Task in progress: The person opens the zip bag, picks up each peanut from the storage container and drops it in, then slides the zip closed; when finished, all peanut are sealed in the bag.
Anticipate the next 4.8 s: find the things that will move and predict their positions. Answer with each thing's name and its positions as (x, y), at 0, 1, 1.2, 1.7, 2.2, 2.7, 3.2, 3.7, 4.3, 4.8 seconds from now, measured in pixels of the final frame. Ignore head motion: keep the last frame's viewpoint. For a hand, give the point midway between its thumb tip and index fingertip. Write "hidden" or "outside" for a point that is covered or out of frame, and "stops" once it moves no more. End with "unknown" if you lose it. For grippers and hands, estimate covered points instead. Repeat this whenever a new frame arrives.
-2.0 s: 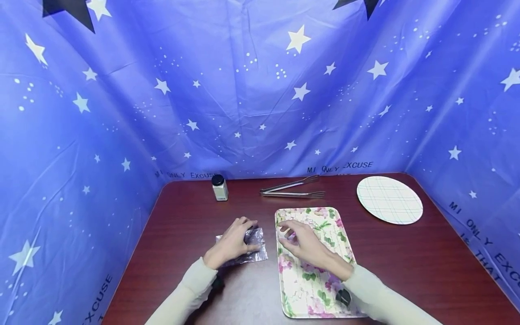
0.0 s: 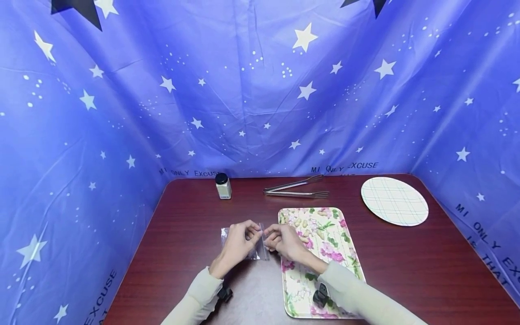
clear plastic zip bag: (247, 243) (248, 239) (248, 238) (249, 239) (252, 236) (254, 236) stops
left hand: (264, 233) (261, 236) (262, 236) (263, 234) (263, 234) (256, 236) (272, 232) stops
right hand: (268, 242) (264, 240) (264, 240) (265, 241) (268, 239) (272, 238) (272, 236) (271, 237) (275, 235) (283, 233)

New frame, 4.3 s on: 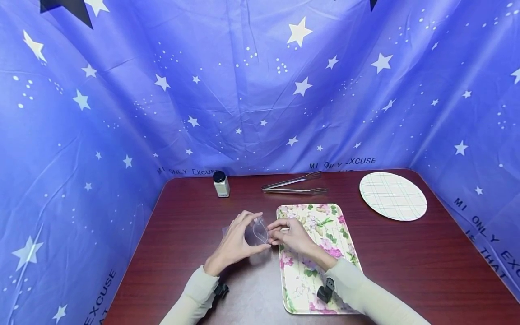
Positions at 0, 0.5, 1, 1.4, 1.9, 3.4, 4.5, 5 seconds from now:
peanut in shell: hidden hidden hidden (318, 227) (318, 227) (273, 226) hidden hidden
right hand: (273, 232) (281, 230) (306, 223) (321, 223) (320, 230) (276, 229) (305, 229) (304, 238)

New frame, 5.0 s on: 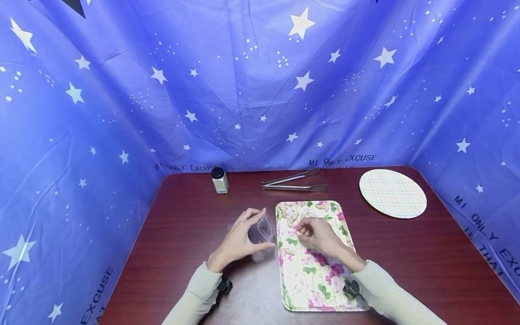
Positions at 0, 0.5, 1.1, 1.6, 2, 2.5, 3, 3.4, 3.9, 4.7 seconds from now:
peanut in shell: (299, 233) (297, 233) (281, 224) (275, 224) (273, 228) hidden hidden hidden hidden hidden
peanut in shell: (305, 226) (305, 226) (305, 226) (305, 226) (305, 226) (305, 226) (305, 226) (304, 226) (302, 228) (286, 225)
right hand: (303, 236) (302, 235) (286, 228) (279, 226) (279, 227) (290, 227) (305, 225) (306, 227) (304, 231) (290, 229)

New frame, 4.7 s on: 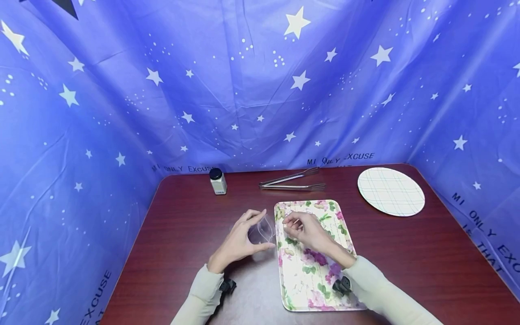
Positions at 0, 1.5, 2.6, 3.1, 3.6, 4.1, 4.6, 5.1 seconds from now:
peanut in shell: (290, 252) (290, 252) (286, 252) (286, 248) (281, 229) (272, 226) hidden hidden
right hand: (289, 229) (285, 232) (288, 256) (291, 251) (286, 232) (275, 229) (277, 228) (294, 222)

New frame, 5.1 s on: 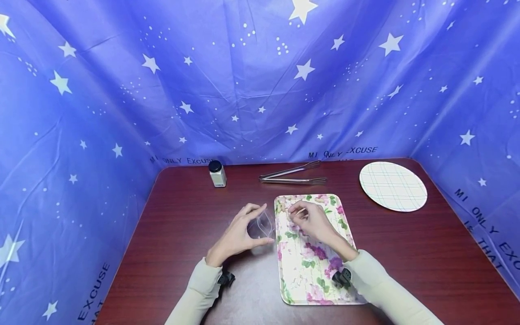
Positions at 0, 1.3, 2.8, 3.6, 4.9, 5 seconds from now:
peanut in shell: hidden (301, 211) (275, 221) hidden hidden hidden
right hand: (294, 216) (306, 214) (278, 224) (277, 225) (318, 204) (320, 202)

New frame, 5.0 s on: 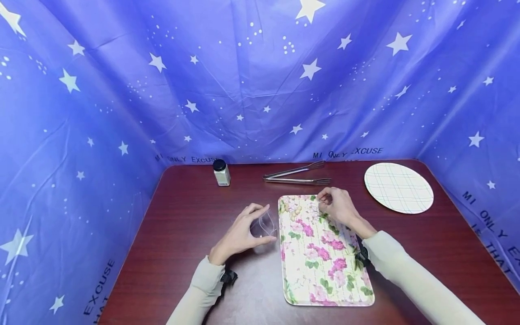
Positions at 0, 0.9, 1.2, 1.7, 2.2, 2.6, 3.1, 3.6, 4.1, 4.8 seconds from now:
peanut in shell: (320, 203) (320, 204) (312, 209) (294, 215) (275, 218) hidden hidden hidden hidden hidden
right hand: (324, 203) (325, 206) (316, 211) (299, 218) (278, 221) (278, 219) (298, 207) (306, 207) stops

